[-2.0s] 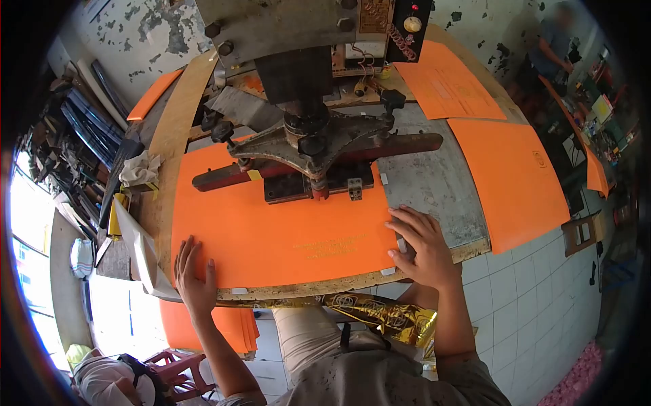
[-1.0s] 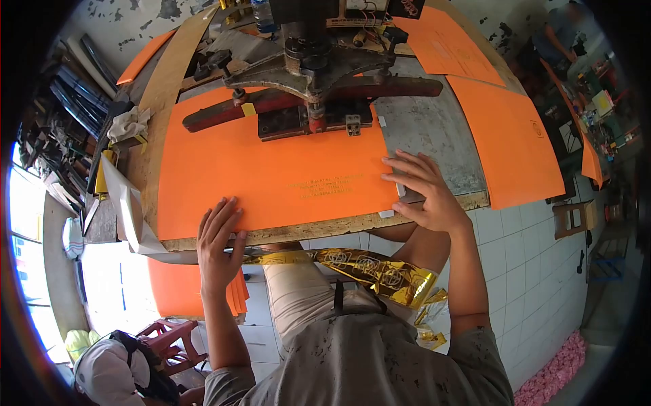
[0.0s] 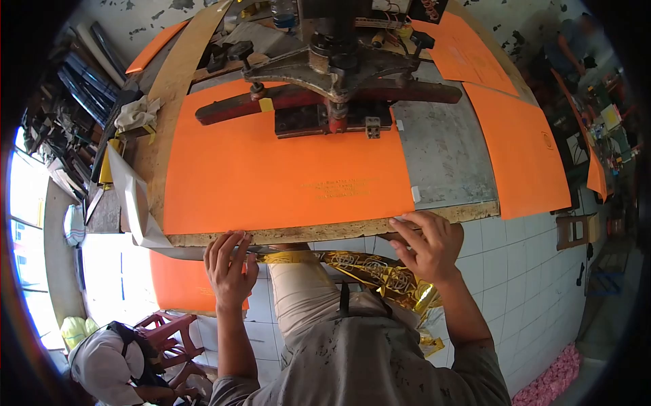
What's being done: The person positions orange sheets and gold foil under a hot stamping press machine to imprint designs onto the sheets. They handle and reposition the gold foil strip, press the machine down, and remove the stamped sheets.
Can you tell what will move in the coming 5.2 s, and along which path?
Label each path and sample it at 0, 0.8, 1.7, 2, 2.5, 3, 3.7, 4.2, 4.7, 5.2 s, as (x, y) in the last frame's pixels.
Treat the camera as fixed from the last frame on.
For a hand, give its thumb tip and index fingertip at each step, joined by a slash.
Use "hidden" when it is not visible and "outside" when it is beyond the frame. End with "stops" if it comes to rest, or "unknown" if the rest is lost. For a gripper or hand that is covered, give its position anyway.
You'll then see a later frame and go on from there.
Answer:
orange sheet with gold lettering: (285, 167) (282, 167) (267, 159) stops
gold foil strip: (328, 259) (328, 259) (328, 259) (328, 259) (328, 259) (328, 259) (328, 259) (328, 259) (283, 264) (270, 297)
left hand: (248, 253)/(247, 238) (248, 241)/(238, 221) (247, 242)/(237, 219) (248, 242)/(238, 219) (247, 243)/(234, 221) (249, 246)/(226, 226) (249, 254)/(220, 234) (248, 260)/(215, 237) (230, 284)/(211, 270) (212, 309)/(205, 295)
right hand: (396, 242)/(397, 221) (406, 231)/(408, 205) (415, 232)/(416, 203) (412, 229)/(420, 204) (447, 232)/(444, 215) (441, 213)/(428, 202) (441, 214)/(427, 198) (441, 214)/(427, 196) (368, 308)/(372, 281) (393, 331)/(400, 322)

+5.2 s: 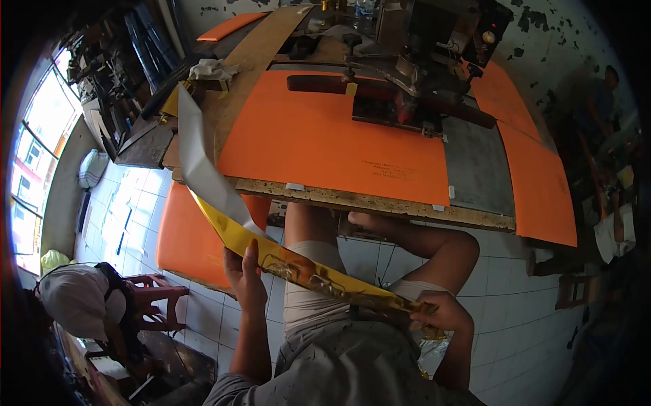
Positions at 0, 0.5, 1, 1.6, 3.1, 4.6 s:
gold foil strip: (295, 268) (343, 198) (367, 155) (329, 115) (330, 117) (332, 122)
left hand: (248, 247)/(243, 234) (303, 217)/(301, 206) (245, 119)/(246, 100) (282, 101)/(280, 88) (267, 108)/(266, 95) (263, 106)/(258, 97)
right hand: (412, 319)/(419, 312) (508, 274)/(510, 277) (521, 202)/(523, 209) (514, 143)/(519, 147) (488, 149)/(502, 143) (481, 147)/(495, 140)

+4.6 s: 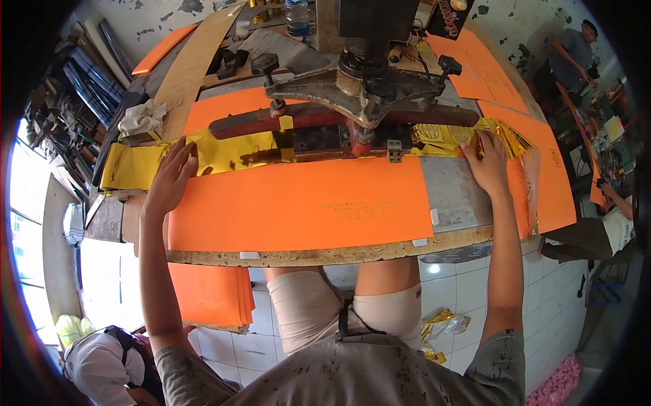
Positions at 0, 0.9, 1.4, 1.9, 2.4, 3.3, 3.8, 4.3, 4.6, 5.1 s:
left hand: (192, 160)/(188, 144) (194, 157)/(191, 141) (195, 157)/(191, 141) (195, 156)/(191, 141) (194, 156)/(192, 141) (195, 156)/(193, 140) (195, 156)/(193, 141) (195, 155)/(193, 140) (195, 155)/(193, 140) (178, 246)/(170, 213)

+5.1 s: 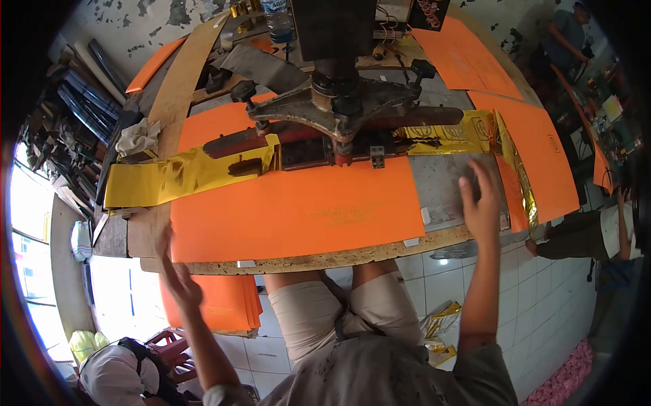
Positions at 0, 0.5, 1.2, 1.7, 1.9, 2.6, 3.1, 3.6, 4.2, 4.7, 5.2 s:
gold foil strip: (267, 157) (267, 157) (266, 152) (268, 164) (288, 167) (316, 254) (284, 262) (301, 256) (297, 257) (295, 250) (310, 197)
left hand: (178, 260)/(169, 229) (280, 278)/(243, 269) (310, 311)/(292, 288) (338, 324)/(342, 312) (359, 328)/(365, 306) (397, 342)/(401, 309) (394, 374)/(406, 331) (350, 315)/(357, 291) (348, 311)/(358, 293) (260, 327)/(274, 315) (173, 181)/(170, 176)
right hand: (463, 180)/(471, 162) (449, 191)/(454, 167) (430, 176)/(437, 156) (432, 223)/(438, 199) (431, 260)/(437, 232) (418, 385)/(434, 355) (481, 347)/(470, 321) (464, 306)/(474, 299) (460, 293)/(466, 287) (476, 274)/(482, 274) (491, 204)/(496, 211)

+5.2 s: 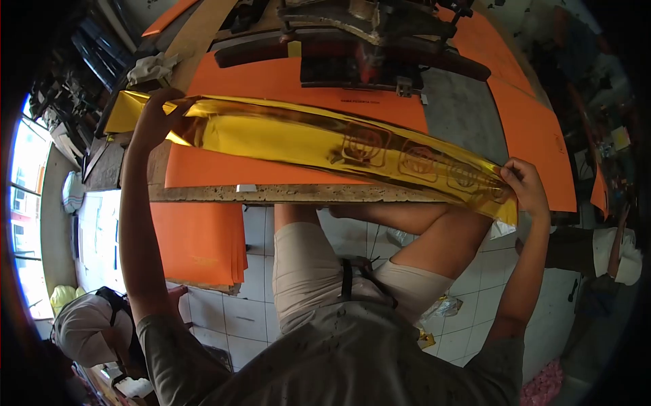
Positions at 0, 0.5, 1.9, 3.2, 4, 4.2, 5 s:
gold foil strip: (320, 140) (317, 143) (311, 164) (303, 164) (313, 162) (313, 166) (312, 171)
left hand: (184, 101)/(182, 97) (174, 115)/(171, 110) (164, 119)/(158, 120) (138, 188)/(142, 159) (366, 202)/(382, 222) (364, 204)/(378, 229) (364, 212)/(374, 239)
right hand: (501, 168)/(504, 179) (498, 157)/(500, 163) (494, 183)/(499, 186) (494, 198)/(501, 194) (497, 212)/(503, 208) (498, 209)/(505, 207) (498, 207)/(506, 205)

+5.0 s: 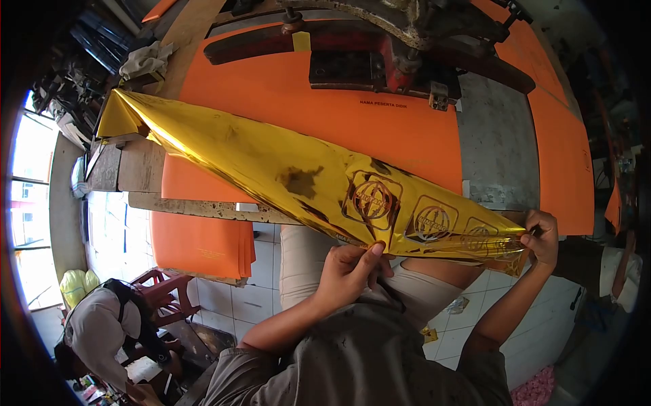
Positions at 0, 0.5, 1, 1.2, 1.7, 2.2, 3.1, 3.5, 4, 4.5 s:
gold foil strip: (323, 183) (324, 185) (316, 253) (274, 278) (276, 274) (261, 264) (292, 251) (291, 250) (285, 242) (290, 248)
left hand: (379, 243)/(387, 269) (378, 245)/(386, 272) (267, 277)/(282, 264) (171, 293)/(180, 264) (134, 268)/(141, 255) (139, 269)/(148, 256) (288, 293)/(306, 255) (308, 299)/(327, 267) (306, 309)/(329, 271) (303, 307)/(323, 268)
right hand: (522, 238)/(530, 234) (522, 238)/(529, 233) (488, 290)/(500, 276) (444, 300)/(453, 283) (434, 274)/(432, 274) (433, 253)/(430, 257) (488, 311)/(489, 314) (472, 293)/(477, 279) (409, 305)/(406, 287) (424, 314)/(431, 308)

